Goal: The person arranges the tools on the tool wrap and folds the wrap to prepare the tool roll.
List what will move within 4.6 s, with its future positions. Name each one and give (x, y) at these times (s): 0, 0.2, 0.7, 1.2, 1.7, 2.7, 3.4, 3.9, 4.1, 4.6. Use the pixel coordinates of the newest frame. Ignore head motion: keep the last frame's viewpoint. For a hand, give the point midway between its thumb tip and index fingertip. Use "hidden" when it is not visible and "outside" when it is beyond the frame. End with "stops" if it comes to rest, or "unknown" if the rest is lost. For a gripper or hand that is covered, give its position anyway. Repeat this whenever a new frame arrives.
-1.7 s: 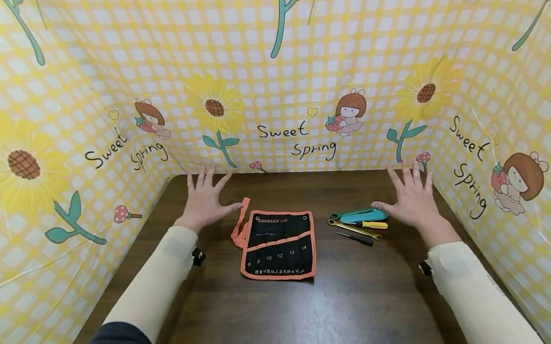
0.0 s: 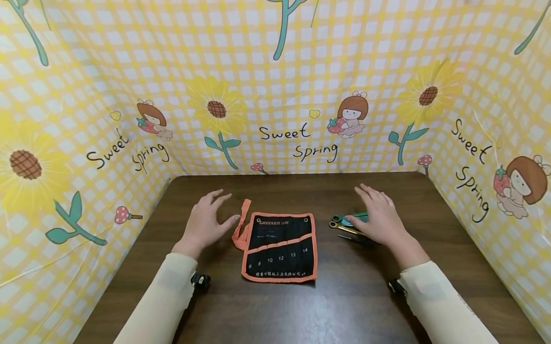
left hand: (227, 204) (227, 206) (234, 214) (239, 234) (245, 250) (245, 260) (249, 254) (248, 246) stops
right hand: (340, 201) (334, 203) (320, 209) (308, 220) (301, 237) (303, 248) (305, 256) (305, 263) (305, 264) (305, 240)

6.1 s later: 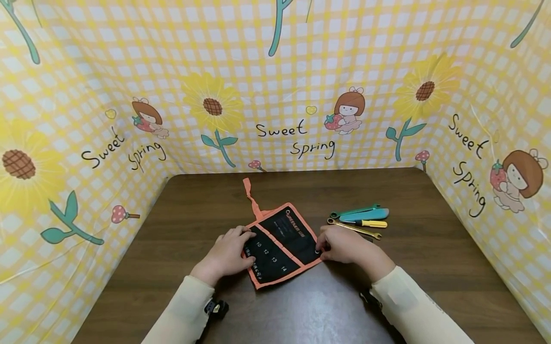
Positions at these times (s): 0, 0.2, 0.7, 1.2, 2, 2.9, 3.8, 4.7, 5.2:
left hand: (247, 244) (248, 241) (248, 239) (251, 252) (251, 246) (254, 243) (274, 262) (277, 267) (277, 268)
right hand: (309, 253) (309, 255) (310, 251) (303, 245) (304, 254) (306, 252) (323, 224) (353, 208) (356, 208)

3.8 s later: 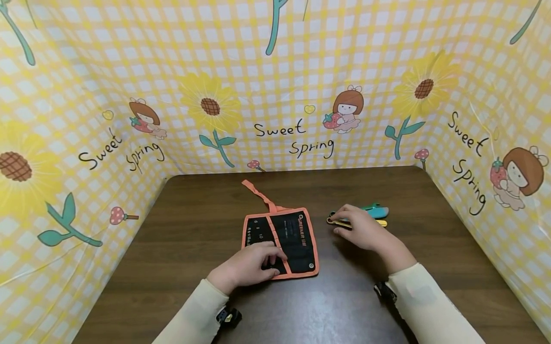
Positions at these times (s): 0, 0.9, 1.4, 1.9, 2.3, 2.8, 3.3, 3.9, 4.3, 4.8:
green wrench: (363, 208) (354, 210) (354, 212) (354, 212) (354, 213) (354, 213) (354, 209) (353, 210) (352, 209) (348, 212)
right hand: (322, 223) (353, 207) (356, 207) (358, 210) (358, 213) (360, 213) (356, 209) (355, 210) (354, 209) (351, 214)

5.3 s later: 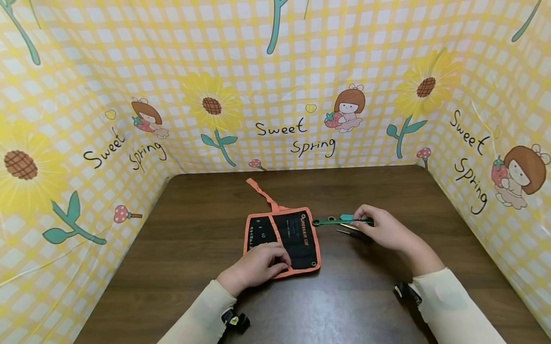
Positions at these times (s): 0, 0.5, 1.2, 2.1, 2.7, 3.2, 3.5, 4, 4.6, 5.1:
green wrench: (340, 222) (331, 233) (323, 247) (320, 256) (317, 262) (319, 263) (318, 262) (317, 264) (315, 264) (311, 264)
right hand: (344, 221) (335, 230) (327, 243) (322, 253) (320, 260) (329, 261) (328, 262) (325, 265) (325, 262) (321, 261)

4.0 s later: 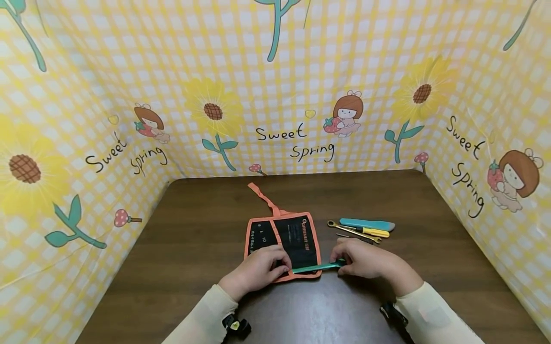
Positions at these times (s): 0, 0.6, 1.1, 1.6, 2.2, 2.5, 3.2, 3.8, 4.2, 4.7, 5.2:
green wrench: (317, 268) (315, 267) (311, 267) (308, 268) (304, 267) (303, 268) (300, 270) stops
right hand: (325, 268) (325, 266) (321, 265) (315, 265) (309, 264) (307, 265) (299, 269) (299, 270) (300, 271) (300, 271) (304, 266)

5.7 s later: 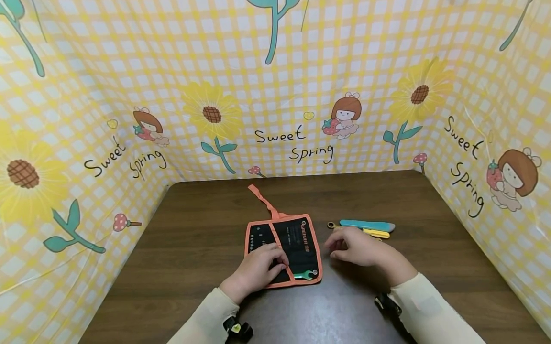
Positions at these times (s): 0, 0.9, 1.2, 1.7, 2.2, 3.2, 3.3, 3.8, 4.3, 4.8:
teal utility knife: (367, 225) (367, 225) (367, 225) (366, 225) (369, 225) (377, 217) (377, 217) (375, 214) (363, 215) (345, 226)
right hand: (318, 250) (354, 221) (363, 219) (369, 221) (372, 224) (375, 219) (374, 219) (372, 217) (361, 217) (343, 226)

